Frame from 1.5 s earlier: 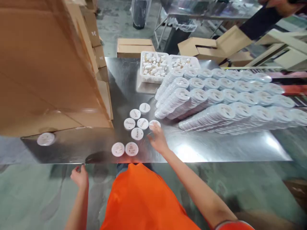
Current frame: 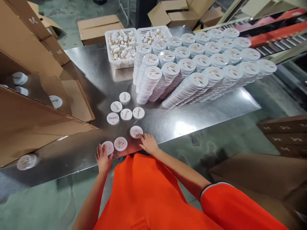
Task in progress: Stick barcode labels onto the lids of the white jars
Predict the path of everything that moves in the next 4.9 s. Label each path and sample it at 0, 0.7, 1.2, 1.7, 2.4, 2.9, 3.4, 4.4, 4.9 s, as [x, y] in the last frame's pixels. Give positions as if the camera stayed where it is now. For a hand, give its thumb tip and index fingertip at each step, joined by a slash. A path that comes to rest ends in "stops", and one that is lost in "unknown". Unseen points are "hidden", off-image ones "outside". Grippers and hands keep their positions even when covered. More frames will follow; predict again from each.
white round jar: [108, 148] [105, 149] [102, 150] stops
white round jar: [136, 132] [135, 139] [129, 140] stops
white round jar: [139, 113] [139, 113] [139, 113] [139, 113] [147, 134] [146, 134] [143, 136] stops
white round jar: [126, 114] [126, 114] [126, 114] [126, 114] [126, 114] [126, 114] [126, 114] [126, 114] [134, 115]
left hand: [110, 153]/[105, 145] [118, 152]/[117, 142] [114, 153]/[112, 144] [125, 152]/[126, 142] [122, 152]/[121, 142] [112, 153]/[106, 145] [113, 154]/[108, 146] unknown
right hand: [140, 145]/[139, 135] [140, 146]/[133, 145] [130, 146]/[126, 138] [140, 124]/[137, 115] [150, 127]/[149, 132] [148, 140]/[143, 130] [143, 143]/[144, 131] [136, 127]/[133, 117] [132, 116]/[129, 114]

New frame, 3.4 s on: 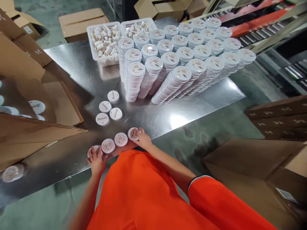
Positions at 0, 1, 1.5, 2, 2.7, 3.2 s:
white round jar: [116, 114] [116, 114] [123, 114] [150, 127] [146, 130] [146, 130]
right hand: [134, 141]/[135, 129] [127, 126]/[123, 116] [121, 116]/[119, 113] [150, 127]/[148, 123] [147, 130]/[151, 127] [150, 128]/[155, 125]

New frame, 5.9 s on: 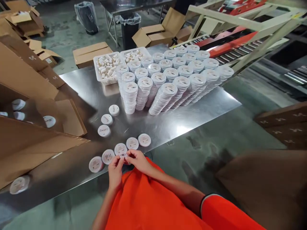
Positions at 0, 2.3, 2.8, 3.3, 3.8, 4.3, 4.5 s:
barcode label backing strip: [123, 155] [131, 155] [140, 154] hidden hidden hidden hidden
small barcode label: hidden hidden [154, 138] [148, 140] stops
left hand: [123, 156]/[124, 156] [131, 152]/[131, 159] [140, 153]/[140, 158] [148, 154]/[148, 155] stops
right hand: [124, 157]/[128, 159] [133, 152]/[133, 154] [155, 137]/[156, 141] [150, 140]/[150, 142] stops

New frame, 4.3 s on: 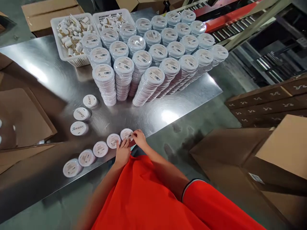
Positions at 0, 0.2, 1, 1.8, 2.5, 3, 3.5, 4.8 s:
barcode label backing strip: hidden hidden hidden hidden [130, 150] [119, 152] [116, 157] hidden
left hand: [129, 151]/[131, 151] [130, 150]/[132, 151] [129, 151]/[131, 151] [129, 150]/[131, 151] [130, 148]/[130, 152] [121, 152]/[120, 152] [115, 152]/[114, 160] [115, 156]/[118, 157]
right hand: [132, 134]/[132, 136] [133, 133]/[132, 136] [132, 135]/[132, 137] [130, 135]/[131, 136] [133, 133]/[132, 132] [120, 152]/[121, 150] [121, 143]/[121, 146] [116, 140]/[121, 137]

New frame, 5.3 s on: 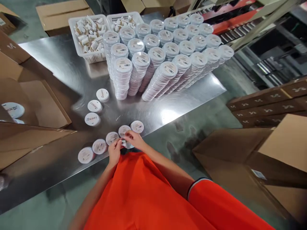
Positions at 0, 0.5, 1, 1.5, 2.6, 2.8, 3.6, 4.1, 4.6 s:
barcode label backing strip: [123, 143] [117, 149] [115, 155] hidden [112, 149] [106, 152] [103, 161] hidden hidden
small barcode label: hidden [117, 147] [115, 139] [113, 141] [111, 141] [111, 141] hidden hidden hidden
right hand: [124, 137]/[124, 136] [119, 149]/[119, 147] [118, 139]/[118, 140] [118, 138]/[118, 139] [111, 145]/[111, 143] [107, 153]/[106, 151] [105, 145]/[105, 145] stops

